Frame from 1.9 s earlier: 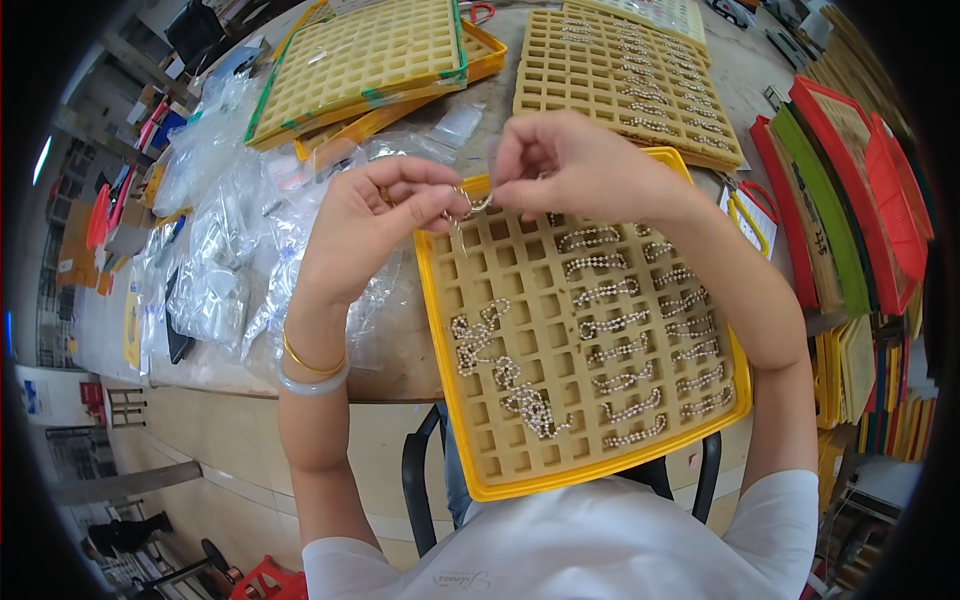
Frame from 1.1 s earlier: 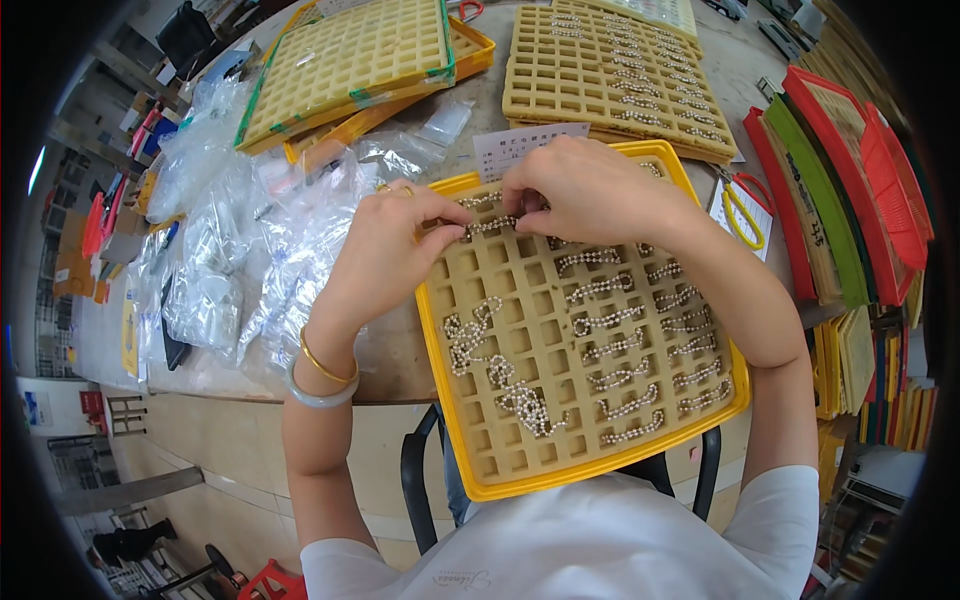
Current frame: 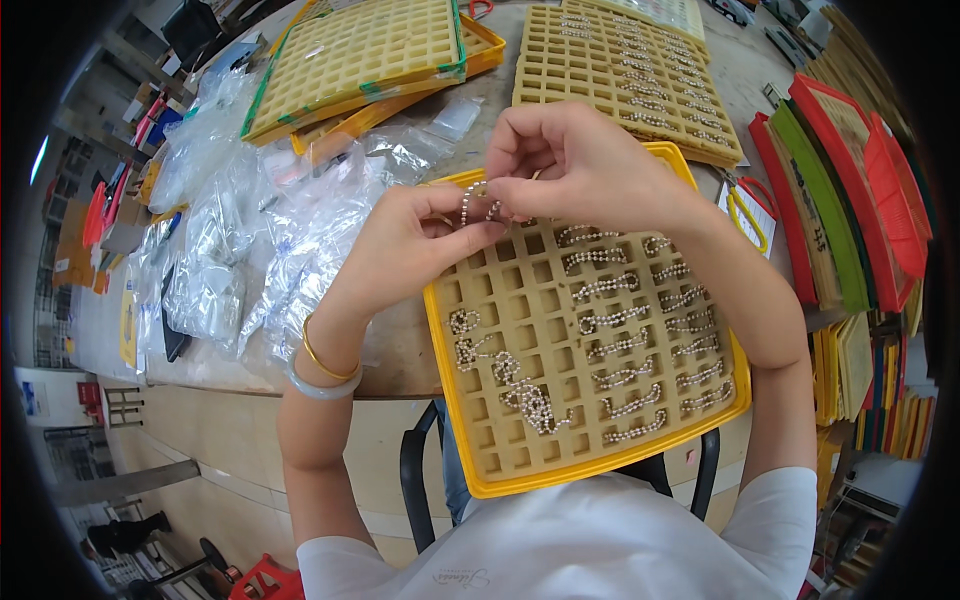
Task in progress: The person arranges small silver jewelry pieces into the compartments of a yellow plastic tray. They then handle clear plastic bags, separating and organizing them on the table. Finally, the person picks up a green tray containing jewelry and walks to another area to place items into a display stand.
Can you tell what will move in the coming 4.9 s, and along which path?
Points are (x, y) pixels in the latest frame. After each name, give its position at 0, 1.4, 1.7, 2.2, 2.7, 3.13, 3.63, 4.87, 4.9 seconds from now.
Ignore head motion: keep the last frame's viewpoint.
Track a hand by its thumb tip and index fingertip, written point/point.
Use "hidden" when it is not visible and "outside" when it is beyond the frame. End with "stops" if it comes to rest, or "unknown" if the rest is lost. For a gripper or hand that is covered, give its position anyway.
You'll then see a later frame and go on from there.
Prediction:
silver bead chain: (477, 202) hidden (511, 249) stops
silver bead chain: hidden (486, 240) (503, 227) (517, 276) hidden hidden hidden hidden hidden
silver bead chain: hidden hidden hidden hidden (461, 322) (477, 287) (512, 256) hidden hidden
left hand: (494, 236)/(494, 222) (499, 280)/(521, 237) (477, 245)/(479, 230) (484, 278)/(488, 262) (465, 224)/(467, 215) (480, 281)/(497, 263) (501, 277)/(499, 271) (482, 279)/(499, 258) (482, 288)/(502, 262)
right hand: (502, 203)/(504, 190) (514, 239)/(518, 220) (533, 222)/(528, 202) (557, 263)/(554, 250) (480, 309)/(489, 303) (504, 274)/(505, 258) (537, 254)/(535, 244) (518, 343)/(520, 328) (524, 342)/(525, 325)

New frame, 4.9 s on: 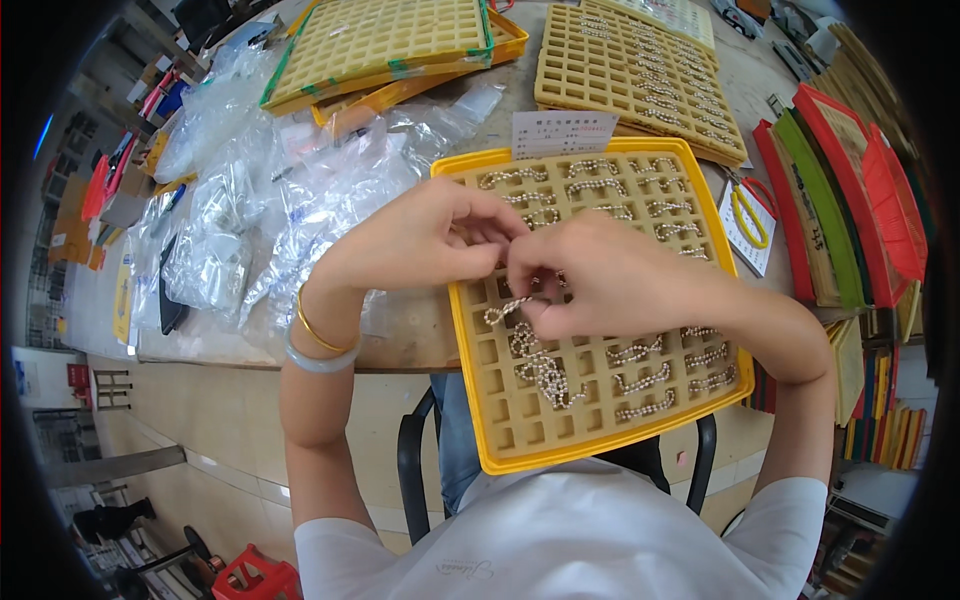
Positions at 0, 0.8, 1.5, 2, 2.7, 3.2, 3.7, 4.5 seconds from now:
silver bead chain: (507, 309) hidden hidden hidden (562, 323) stops
silver bead chain: hidden (526, 321) (533, 299) (547, 317) (544, 336) hidden hidden (573, 354)
silver bead chain: hidden hidden hidden hidden hidden (543, 372) (541, 386) (563, 419)
left hand: (503, 258)/(522, 236) (506, 316)/(517, 294) (530, 332)/(526, 309) (514, 338)/(513, 323) (506, 354)/(518, 336) (500, 355)/(512, 336) (552, 408)/(554, 360) (528, 431)/(537, 413)
right hand: (541, 313)/(543, 298) (570, 322)/(561, 308) (563, 310)/(571, 288) (594, 319)/(587, 303) (590, 334)/(589, 320) (556, 364)/(560, 349) (583, 396)/(573, 379) (612, 410)/(606, 402)

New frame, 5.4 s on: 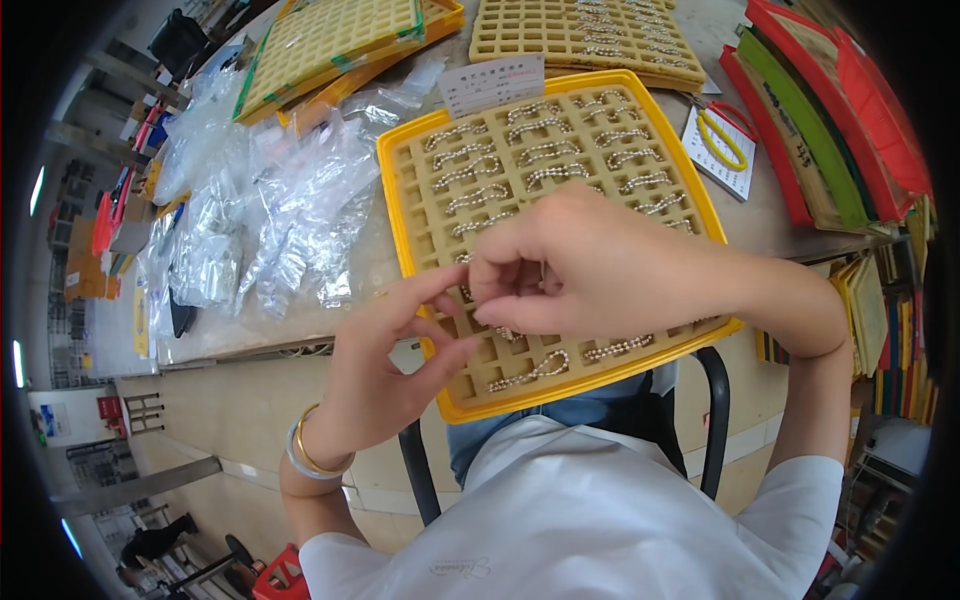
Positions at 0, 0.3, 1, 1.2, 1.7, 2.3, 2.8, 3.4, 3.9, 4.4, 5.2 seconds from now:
silver bead chain: (495, 318) (462, 303) (505, 322) (492, 319) (522, 342) (515, 345) stops
silver bead chain: hidden hidden hidden hidden (499, 320) (486, 315) (440, 306) (515, 313) stops
left hand: (476, 342)/(472, 285) (493, 347)/(495, 306) (466, 339)/(474, 317) (484, 341)/(496, 317) (492, 362)/(505, 343) (473, 372)/(486, 357) (487, 326)/(481, 295) (482, 333)/(492, 312) (470, 357)/(476, 337) (454, 31)/(451, 35) (475, 5)/(490, 23)
right hand: (500, 318)/(517, 310) (472, 291)/(476, 277) (542, 323)/(534, 313) (509, 327)/(499, 311) (560, 335)/(562, 326) (509, 322)/(521, 300) (467, 308)/(463, 287) (559, 308)/(554, 295) (574, 322)/(564, 308) (667, 25)/(682, 34) (660, 20)/(660, 38)

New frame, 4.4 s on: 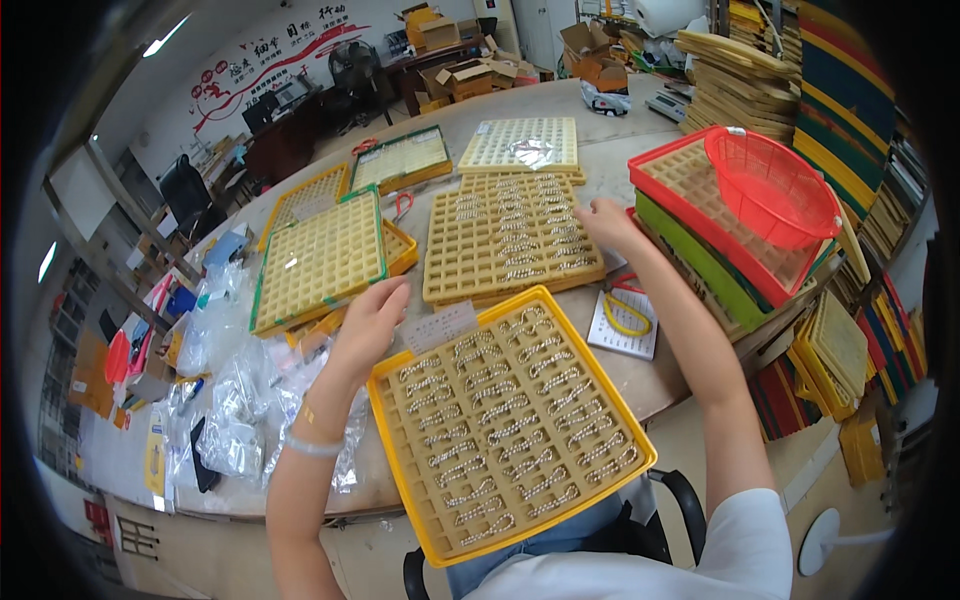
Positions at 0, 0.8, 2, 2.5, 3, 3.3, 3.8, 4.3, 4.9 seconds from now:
yellow plastic tray with foam grid and label: (506, 420) (506, 420) (506, 420) (506, 420) (542, 523) (537, 526) (559, 504) (574, 487) (572, 503)
tan foam grid trays with jewelry: (510, 237) (506, 244) (496, 432) (497, 421) (495, 421) (498, 423) (505, 414) (501, 407) (497, 414)
left hand: (404, 288)/(405, 282) (423, 236)/(437, 247) (385, 501)/(389, 470) (412, 495)/(407, 468) (403, 492)/(393, 465) (403, 524)/(413, 494) (427, 520)/(422, 493) (438, 520)/(418, 484) (438, 531)/(417, 489)
right hand: (574, 210)/(591, 209) (569, 206)/(575, 220) (600, 336)/(591, 344) (585, 345)/(578, 346) (638, 404)/(622, 414) (646, 422)/(620, 413) (655, 411)/(625, 400) (666, 393)/(624, 397) (665, 404)/(648, 379)

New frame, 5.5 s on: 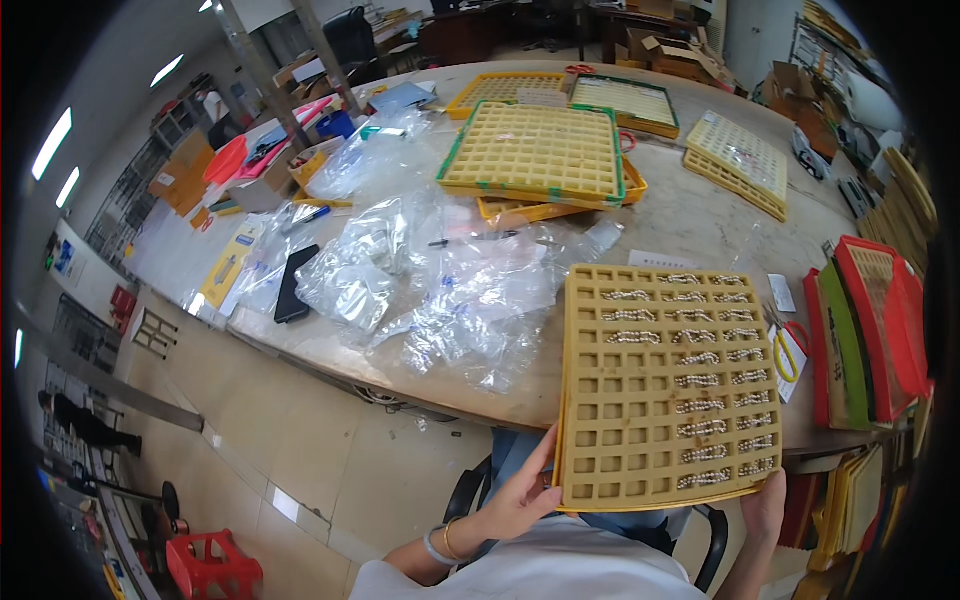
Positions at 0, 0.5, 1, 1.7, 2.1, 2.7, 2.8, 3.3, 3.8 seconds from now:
yellow plastic tray with foam grid and label: (653, 507) (698, 412) (560, 155) (520, 172) stops
tan foam grid trays with jewelry: (670, 384) (714, 271) (563, 101) (533, 121) stops
crumpled clear plastic bags: (483, 307) (483, 307) (497, 288) (473, 306) (396, 271) (383, 266) (392, 266) (454, 324) (433, 305)
small clear plastic bag: (602, 237) (602, 237) (602, 237) (602, 237) (602, 237) (579, 253) (606, 230) (608, 250) (562, 321)
left hand: (562, 489)/(557, 426) (541, 354)/(505, 257) (498, 322)/(496, 292) (459, 316)/(465, 305) (371, 261)/(377, 250) (331, 251)/(341, 247) (372, 266)/(375, 265) (468, 351)/(467, 312) (424, 311)/(425, 303)
right hand: (780, 473)/(759, 445) (837, 400)/(821, 364) (666, 151)/(650, 143) (590, 168)/(582, 181) (590, 249)/(595, 229) (586, 250)/(587, 247) (612, 240)/(618, 237) (611, 264)/(600, 242) (562, 318)/(563, 306)

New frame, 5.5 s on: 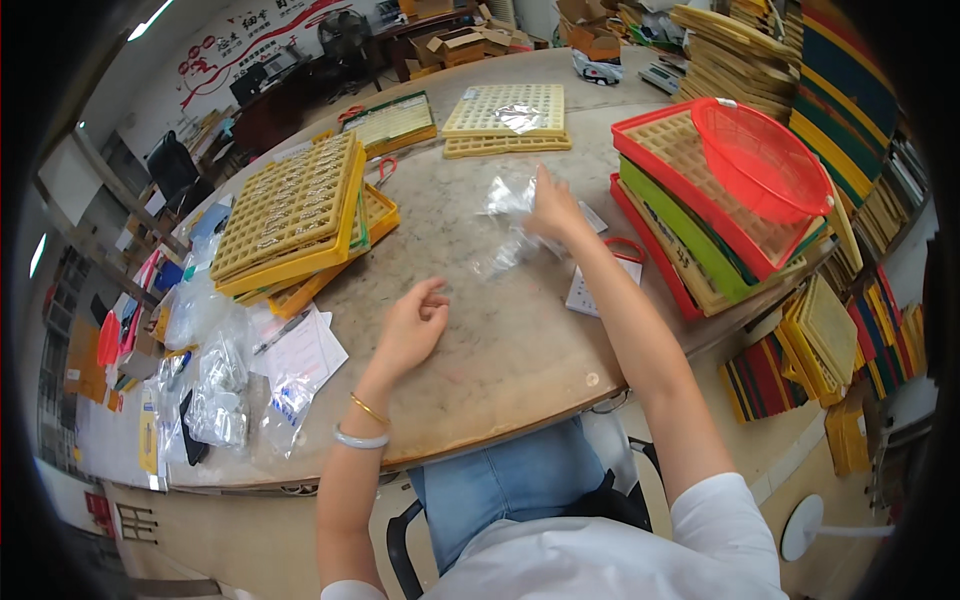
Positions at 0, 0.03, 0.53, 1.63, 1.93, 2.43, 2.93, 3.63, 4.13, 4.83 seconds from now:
crumpled clear plastic bags: (513, 222) (511, 226) (482, 243) (408, 288) (415, 289) (348, 295) (364, 451) (308, 501) hidden hidden
small white card: (593, 217) (593, 217) (593, 217) (593, 217) (593, 217) (569, 213) (530, 176) hidden hidden hidden
left hand: (441, 312)/(436, 279) (446, 312)/(445, 280) (429, 305)/(437, 294) (413, 275)/(421, 262) (421, 285)/(424, 269) (359, 305)/(360, 290) (381, 462)/(359, 427) (317, 500)/(306, 497) (357, 460)/(338, 452) (338, 474)/(328, 464)
right hand: (516, 216)/(525, 179) (530, 219)/(540, 183) (502, 229)/(501, 217) (431, 313)/(403, 264) (440, 310)/(425, 261) (568, 221)/(578, 212) (527, 185)/(533, 175) (360, 450)/(353, 450) (370, 462)/(362, 462) (350, 449)/(347, 448)

